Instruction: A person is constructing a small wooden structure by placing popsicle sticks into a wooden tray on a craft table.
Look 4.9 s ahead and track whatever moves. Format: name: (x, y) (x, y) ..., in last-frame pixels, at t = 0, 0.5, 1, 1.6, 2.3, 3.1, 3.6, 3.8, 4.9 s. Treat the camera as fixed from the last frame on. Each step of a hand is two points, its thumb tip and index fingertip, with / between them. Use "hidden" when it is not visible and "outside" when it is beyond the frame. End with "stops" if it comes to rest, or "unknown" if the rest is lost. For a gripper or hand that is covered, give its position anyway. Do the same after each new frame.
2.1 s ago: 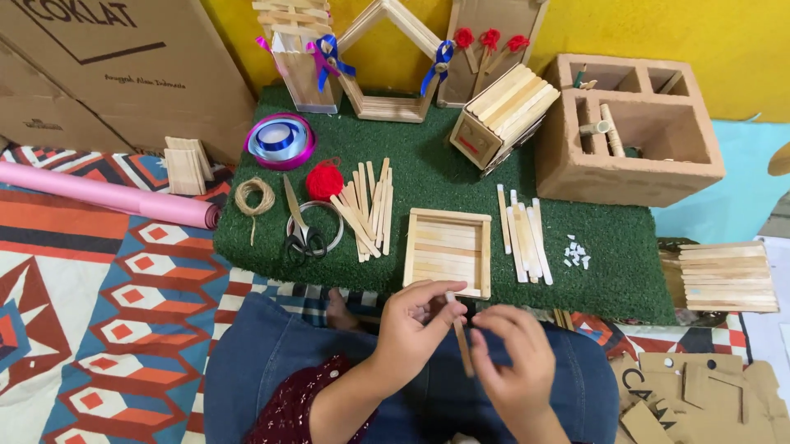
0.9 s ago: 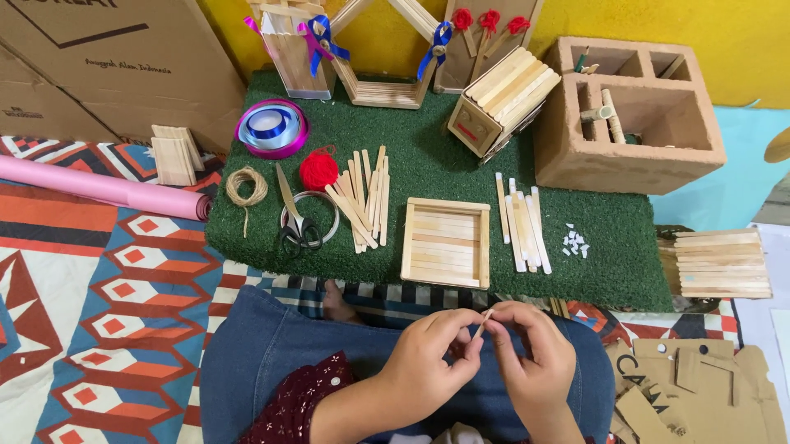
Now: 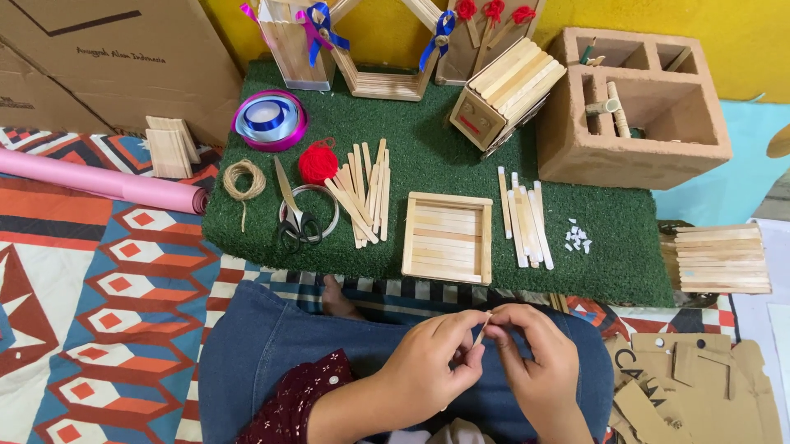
right hand: (491, 333)/(497, 320) (490, 335)/(493, 321) (492, 339)/(496, 328) (493, 339)/(498, 330) (491, 336)/(493, 327) (491, 337)/(496, 330) (492, 338)/(496, 331) (492, 337)/(495, 328) (494, 343)/(497, 338)

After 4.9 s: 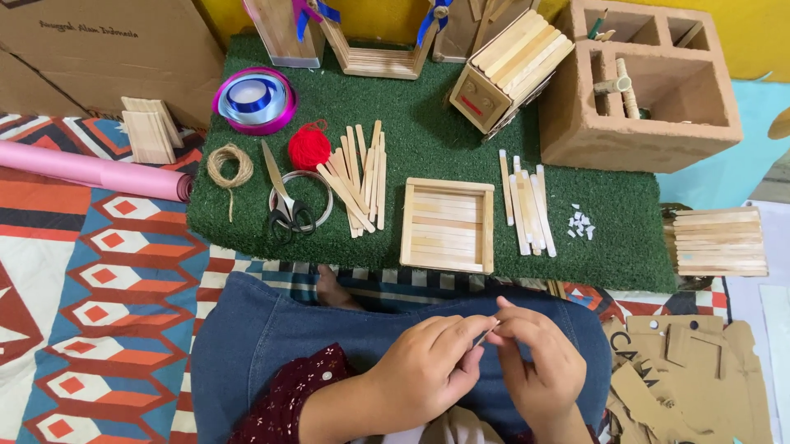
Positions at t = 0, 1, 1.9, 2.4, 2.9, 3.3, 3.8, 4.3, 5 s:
wooden popsicle stick with taped ends: (481, 338) (485, 335) (483, 342) (485, 338) (484, 339) (482, 339) (483, 333) (488, 330) (498, 331)
left hand: (475, 355)/(493, 319) (477, 354)/(492, 316) (476, 354)/(493, 324) (477, 352)/(491, 320) (479, 352)/(495, 321) (477, 349)/(490, 321) (478, 347)/(491, 315) (479, 343)/(491, 319) (493, 356)/(501, 322)

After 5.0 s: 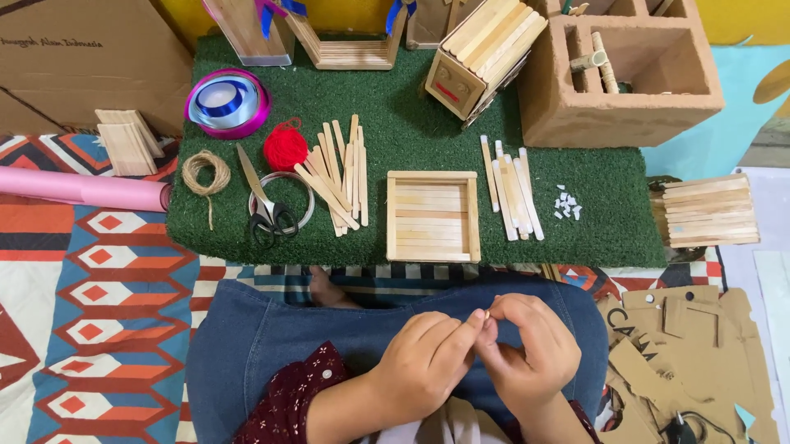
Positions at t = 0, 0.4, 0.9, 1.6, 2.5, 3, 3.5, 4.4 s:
left hand: (477, 347)/(482, 312) (469, 345)/(478, 312) (471, 344)/(477, 310) (465, 335)/(478, 311) (475, 347)/(482, 311) (469, 338)/(478, 307) stops

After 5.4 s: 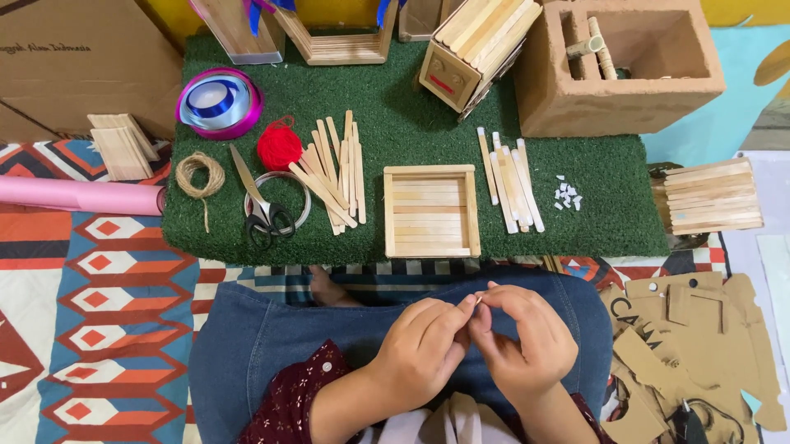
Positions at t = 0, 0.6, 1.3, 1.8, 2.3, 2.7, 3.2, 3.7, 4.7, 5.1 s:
wooden popsicle stick with taped ends: (474, 308) (475, 313) (474, 311) (476, 317) (450, 312) (436, 291) (429, 284) (419, 266) (412, 267) (419, 282)
left hand: (463, 335)/(474, 301) (467, 339)/(477, 302) (468, 335)/(475, 298) (468, 345)/(476, 306) (455, 303)/(453, 273) (437, 282)/(430, 251) (429, 273)/(418, 243) (410, 258)/(389, 234) (446, 288)/(441, 285) (450, 294)/(449, 290)
right hand: (476, 308)/(486, 299) (478, 308)/(492, 302) (479, 302)/(490, 298) (473, 312)/(486, 310) (574, 224)/(575, 216) (587, 197)/(593, 193) (597, 191)/(591, 185) (449, 319)/(446, 288) (461, 308)/(460, 293) (464, 302)/(465, 284)

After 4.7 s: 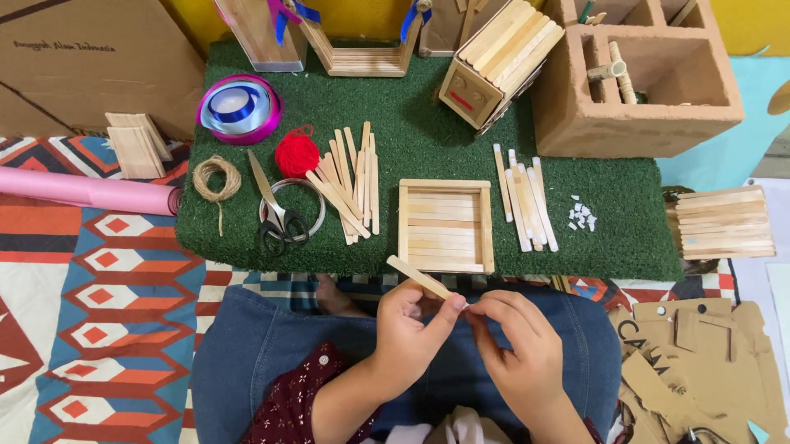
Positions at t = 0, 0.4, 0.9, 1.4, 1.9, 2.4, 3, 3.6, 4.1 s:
wooden popsicle stick with taped ends: (427, 282) (434, 297) (439, 302) (432, 299) (434, 297) (421, 282) (445, 316) (414, 271) (420, 262)
left hand: (461, 304)/(456, 301) (464, 311)/(464, 307) (465, 306)/(460, 299) (462, 303)/(458, 304) (461, 301)/(458, 302) (455, 294)/(451, 293) (467, 311)/(469, 300) (440, 283)/(445, 277) (432, 274)/(438, 268)
right hand: (474, 325)/(474, 311) (478, 319)/(481, 302) (472, 318)/(476, 296) (474, 315)/(477, 296) (467, 314)/(474, 291) (477, 309)/(478, 297) (477, 307)/(481, 292) (586, 238)/(586, 234) (612, 212)/(601, 208)

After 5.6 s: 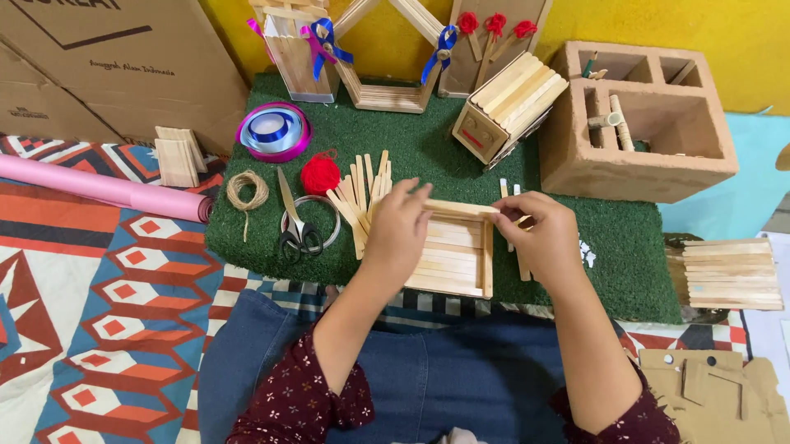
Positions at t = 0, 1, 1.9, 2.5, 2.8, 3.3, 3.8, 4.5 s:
left hand: (426, 207)/(435, 190) (413, 207)/(423, 203) (415, 205)/(425, 205) (412, 206)/(421, 202) (411, 204)/(421, 203) (413, 208)/(422, 204) (407, 212)/(424, 197) (405, 227)/(426, 193)
right hand: (493, 219)/(495, 210) (497, 220)/(494, 209) (501, 222)/(497, 213) (501, 224)/(499, 215) (500, 224)/(498, 216) (500, 224)/(496, 215) (501, 227)/(495, 208) (497, 235)/(505, 200)

